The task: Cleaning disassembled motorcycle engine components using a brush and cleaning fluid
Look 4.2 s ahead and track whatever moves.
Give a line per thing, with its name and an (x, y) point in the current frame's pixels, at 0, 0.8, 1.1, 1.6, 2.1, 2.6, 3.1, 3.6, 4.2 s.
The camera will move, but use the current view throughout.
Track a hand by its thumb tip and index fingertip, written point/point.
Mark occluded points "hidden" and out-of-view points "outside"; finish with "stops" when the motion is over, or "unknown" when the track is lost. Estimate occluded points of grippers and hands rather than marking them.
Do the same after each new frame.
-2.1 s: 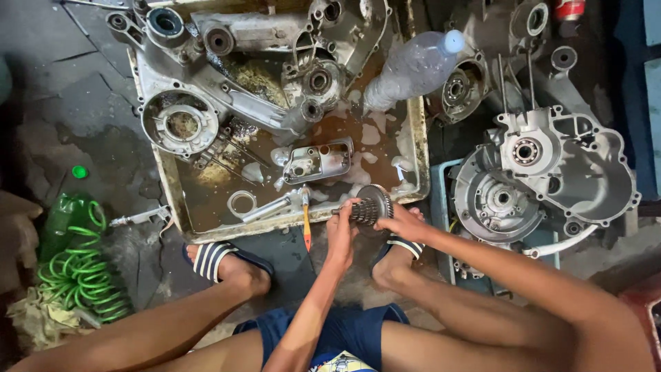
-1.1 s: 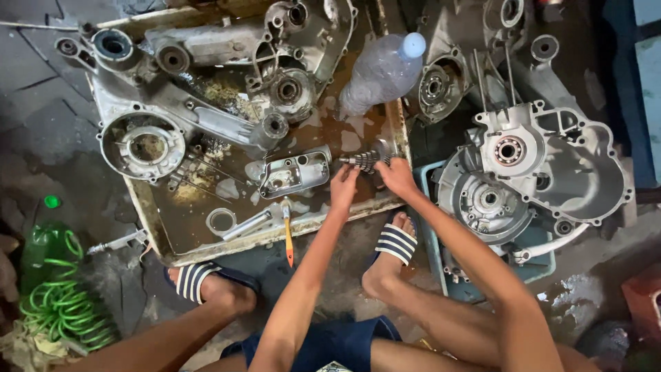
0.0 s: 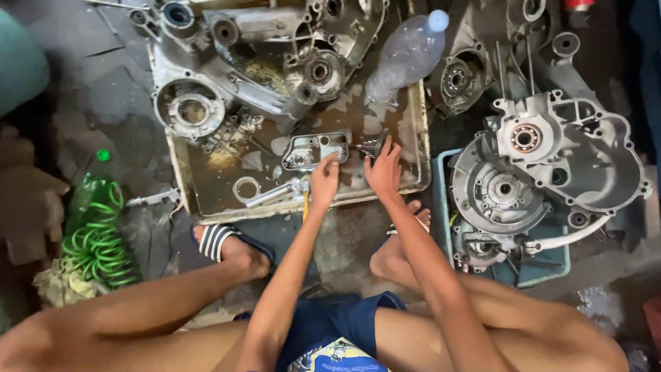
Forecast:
steel gear cluster on shaft: (373, 145) (363, 157) stops
small oblong metal housing: (316, 150) (316, 150) (316, 150) (317, 148) (321, 157) stops
orange-handled paintbrush: (306, 206) (306, 206) (306, 206) (311, 204) (335, 192) (344, 185) (348, 183) (344, 190) (341, 194)
left hand: (335, 163)/(337, 153) (308, 190)/(305, 172) (304, 179)/(299, 160) (297, 183)/(293, 164) (290, 167)/(287, 160) (293, 175)/(295, 174) (297, 182)/(297, 180) (299, 176)/(295, 182) (299, 170)/(296, 153)
right hand: (366, 159)/(389, 137) (355, 174)/(379, 146) (344, 192)/(346, 169) (306, 208)/(307, 197) (326, 185)/(325, 180) (336, 178)/(337, 176) (338, 177)/(339, 175) (337, 186)/(339, 180) (334, 188)/(334, 184)

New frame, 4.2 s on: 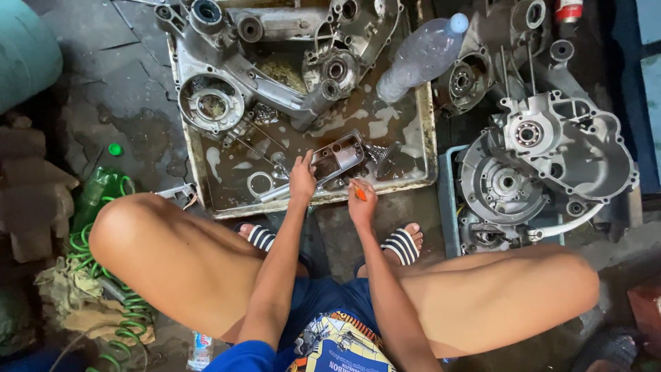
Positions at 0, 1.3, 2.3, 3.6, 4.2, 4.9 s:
orange-handled paintbrush: (357, 189) (338, 170) (356, 164) (347, 161) (356, 157) (369, 172)
left hand: (314, 167)/(311, 150) (319, 177)/(311, 154) (321, 175)/(308, 153) (328, 187)/(314, 152) (332, 186)/(316, 151) (334, 190)/(316, 153)
right hand: (351, 183)/(352, 178) (328, 168)/(327, 173) (349, 162)/(357, 172) (342, 160)/(350, 168) (347, 154)/(354, 165) (367, 165)/(367, 179)

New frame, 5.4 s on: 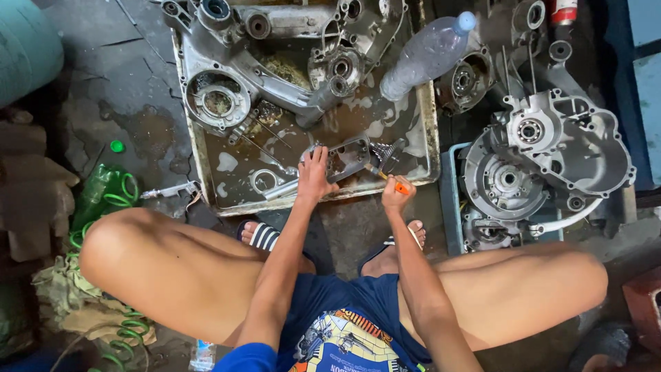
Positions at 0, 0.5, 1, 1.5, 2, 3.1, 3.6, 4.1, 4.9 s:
orange-handled paintbrush: (388, 179) (385, 183) (368, 182) (352, 174) (349, 179) (365, 185) (350, 188) (347, 186) (374, 187)
left hand: (337, 191)/(324, 148) (326, 191)/(322, 152) (322, 191)/(320, 153) (324, 193)/(325, 158) (331, 193)/(328, 166) (320, 175)/(315, 150) (336, 173)/(322, 154) (322, 168)/(319, 156) (336, 185)/(322, 162)
right hand: (393, 175)/(389, 188) (386, 181)/(385, 191) (371, 174)/(367, 186) (346, 164)/(350, 183) (344, 176)/(343, 192) (364, 175)/(361, 187) (339, 179)/(342, 195) (333, 182)/(337, 197) (375, 178)/(369, 190)

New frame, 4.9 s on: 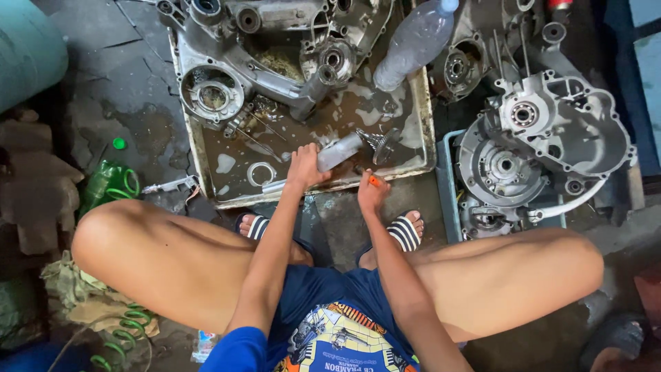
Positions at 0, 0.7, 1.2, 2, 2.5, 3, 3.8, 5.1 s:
small oblong metal housing: (338, 153) (342, 148) (341, 148) (343, 149) (343, 147) (341, 144) (336, 137) (334, 145)
orange-handled paintbrush: (370, 178) (373, 175) (350, 179) (343, 180) (354, 175) (351, 172) (346, 170) (354, 157)
left hand: (331, 176)/(316, 153) (337, 166)/(323, 149) (344, 169)/(324, 148) (342, 170)/(324, 150) (342, 166)/(324, 149) (340, 160)/(323, 143) (336, 150)/(318, 138) (331, 143)/(315, 144)
right hand: (370, 169)/(364, 181) (373, 165)/(369, 180) (343, 172)/(346, 185) (336, 172)/(337, 184) (349, 164)/(350, 176) (346, 163)/(348, 173) (338, 160)/(341, 171) (350, 150)/(350, 163)

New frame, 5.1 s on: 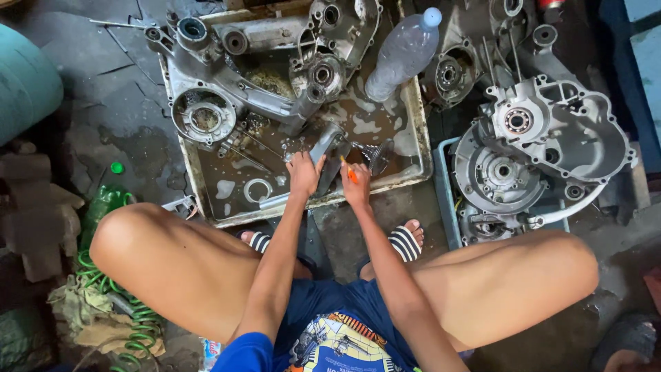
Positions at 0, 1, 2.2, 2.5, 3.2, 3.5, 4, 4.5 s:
small oblong metal housing: (328, 157) (331, 130) (335, 151) (332, 154) (328, 155) (322, 150) (318, 139) (311, 130)
orange-handled paintbrush: (348, 169) (368, 116) (333, 153) (340, 149) (344, 146) (347, 141) (339, 154) (327, 157)
left hand: (325, 156)/(309, 158) (308, 125)/(316, 148) (323, 161)/(329, 174) (323, 160)/(320, 166) (322, 159)/(312, 164) (319, 154)/(300, 154) (312, 149)/(292, 144) (297, 144)/(297, 143)
right hand: (343, 163)/(344, 176) (362, 109)/(367, 125) (323, 152)/(337, 151) (335, 149)/(346, 149) (338, 147)/(348, 148) (338, 141)/(348, 139) (332, 153)/(347, 157) (323, 159)/(332, 156)

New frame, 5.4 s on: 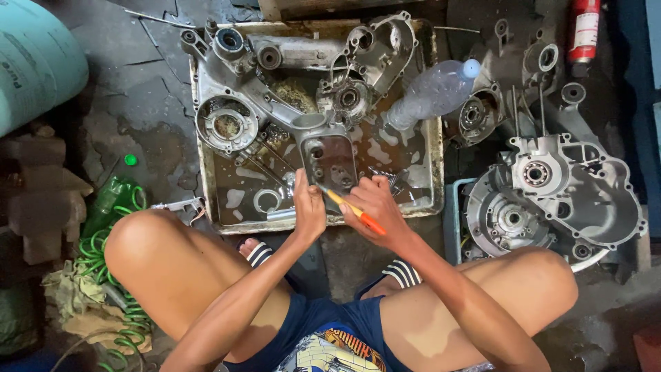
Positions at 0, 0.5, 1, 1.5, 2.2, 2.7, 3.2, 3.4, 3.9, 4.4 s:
small oblong metal housing: (328, 165) (333, 162) (333, 161) (334, 159) (340, 164) (335, 160) (344, 171) stops
orange-handled paintbrush: (349, 209) (362, 204) (371, 197) (355, 202) (355, 203) (362, 187) (346, 191) (358, 181) (386, 157) (381, 165)
left hand: (311, 180)/(303, 163) (316, 191)/(307, 160) (317, 192)/(306, 157) (327, 196)/(305, 159) (330, 204)/(307, 159) (319, 179)/(313, 156) (329, 178)/(327, 178) (332, 181)/(326, 179) (336, 182)/(317, 172) (348, 192)/(320, 179)
right hand: (343, 207)/(345, 211) (354, 196)/(356, 219) (363, 196)/(359, 216) (350, 194)/(358, 208) (351, 196)/(363, 212) (357, 185)/(364, 179) (344, 191)/(353, 189) (358, 179)/(365, 182) (387, 150)/(370, 168) (384, 156)/(375, 178)

